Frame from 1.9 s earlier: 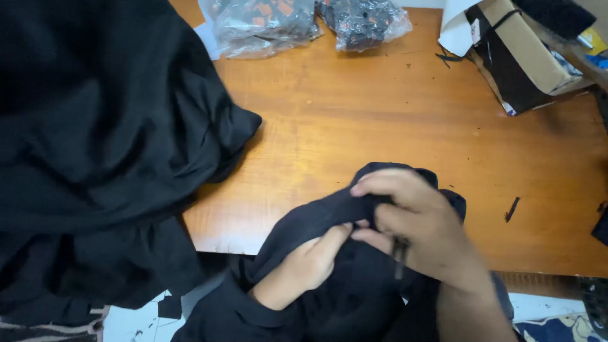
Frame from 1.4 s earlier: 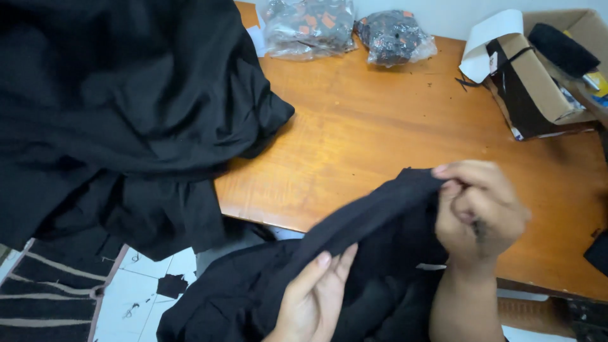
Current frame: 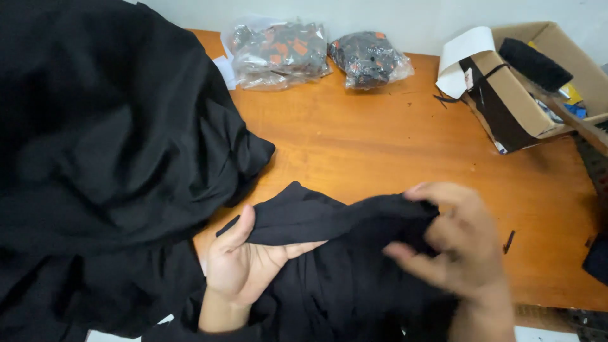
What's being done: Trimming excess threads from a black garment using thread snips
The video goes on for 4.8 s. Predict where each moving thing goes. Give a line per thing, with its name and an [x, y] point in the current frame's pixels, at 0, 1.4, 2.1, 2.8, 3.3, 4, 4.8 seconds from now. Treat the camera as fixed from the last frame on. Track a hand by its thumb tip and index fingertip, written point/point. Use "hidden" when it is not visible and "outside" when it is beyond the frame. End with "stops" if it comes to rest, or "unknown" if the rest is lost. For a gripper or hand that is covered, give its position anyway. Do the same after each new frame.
black thread snips: hidden [396, 307] [424, 276] [380, 246] [374, 235] [363, 237] [362, 235]
left hand: [250, 203]/[306, 199] [298, 214]/[322, 203] [337, 246]/[326, 239] [347, 241]/[332, 257] [345, 245]/[336, 240] [349, 247]/[337, 238] [347, 243]/[332, 245]
right hand: [392, 248]/[438, 246] [380, 246]/[399, 275] [412, 319]/[411, 268] [370, 249]/[377, 235] [361, 241]/[372, 214] [359, 239]/[365, 232] [358, 239]/[363, 232]

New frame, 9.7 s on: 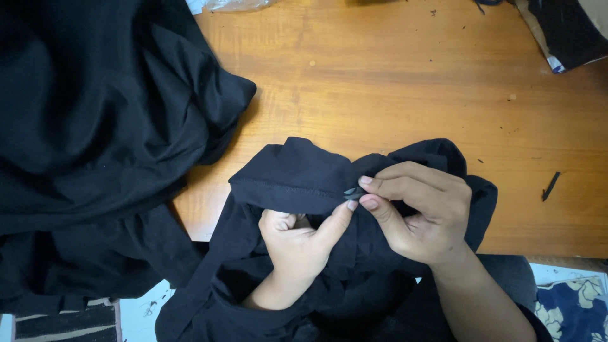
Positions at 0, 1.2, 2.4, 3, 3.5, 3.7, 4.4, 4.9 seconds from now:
left hand: [352, 199]/[341, 200] [352, 201]/[341, 204] [359, 204]/[346, 201] [344, 200]/[333, 201] [348, 202]/[337, 200] [348, 203]/[335, 201] [348, 203]/[337, 202] [350, 202]/[331, 215]

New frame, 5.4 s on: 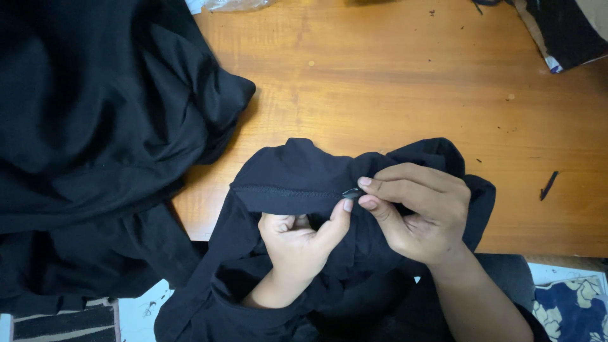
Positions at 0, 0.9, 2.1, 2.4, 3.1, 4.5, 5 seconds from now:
black thread snips: [364, 193] [363, 194] [365, 195] [366, 195] [518, 196] [415, 233] [389, 196]
left hand: [351, 201]/[335, 208] [350, 201]/[336, 203] [353, 203]/[339, 205] [353, 200]/[340, 203] [332, 193]/[307, 218] [277, 177]/[303, 209] [346, 198]/[333, 178]
right hand: [358, 196]/[366, 193] [356, 199]/[366, 191] [360, 198]/[368, 198] [359, 197]/[366, 197] [501, 188]/[495, 167] [395, 208]/[367, 194] [382, 188]/[378, 162]

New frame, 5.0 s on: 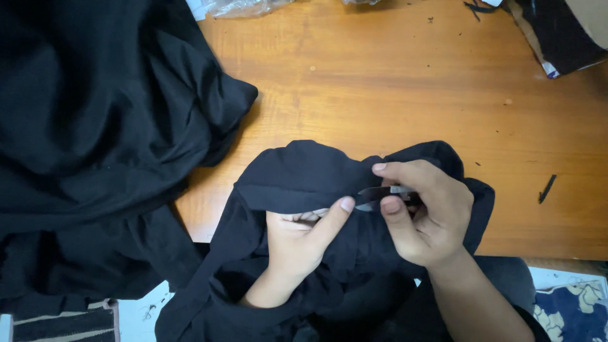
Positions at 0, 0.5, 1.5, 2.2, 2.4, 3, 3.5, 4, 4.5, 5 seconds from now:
black thread snips: [389, 198] [388, 199] [368, 200] stops
left hand: [348, 199]/[335, 180] [346, 203]/[343, 192] [354, 207]/[356, 198] [354, 207]/[355, 198] [353, 207]/[356, 202] stops
right hand: [383, 190]/[379, 164] [368, 209]/[380, 179] [361, 203]/[372, 193] stops

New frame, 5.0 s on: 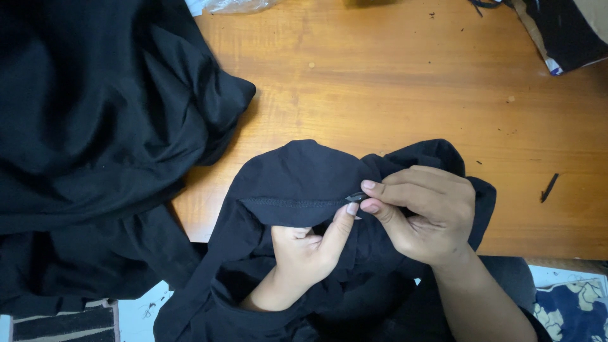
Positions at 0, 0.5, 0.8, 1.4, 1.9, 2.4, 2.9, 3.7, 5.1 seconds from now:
black garment: [346, 244] [346, 244] [346, 244] [344, 244] [344, 246] [349, 254] [314, 259] [298, 298] [370, 289]
black thread snips: [366, 197] [366, 196] [366, 197] [452, 179] [472, 176] [412, 231] [392, 258] [457, 196] [462, 221]
left hand: [356, 205]/[356, 203] [351, 205]/[354, 203] [354, 205]/[353, 203] [318, 200]/[295, 239] [298, 198]/[308, 213] [286, 180]/[315, 183] [236, 127]/[273, 130] [331, 201]/[327, 154] [364, 214]/[356, 201]
right hand: [359, 200]/[369, 192] [356, 204]/[367, 191] [358, 201]/[368, 191] [486, 189]/[430, 175] [435, 149]/[448, 179] [382, 171]/[412, 214] [379, 189]/[395, 230] [436, 203]/[439, 165] [449, 230]/[435, 199]

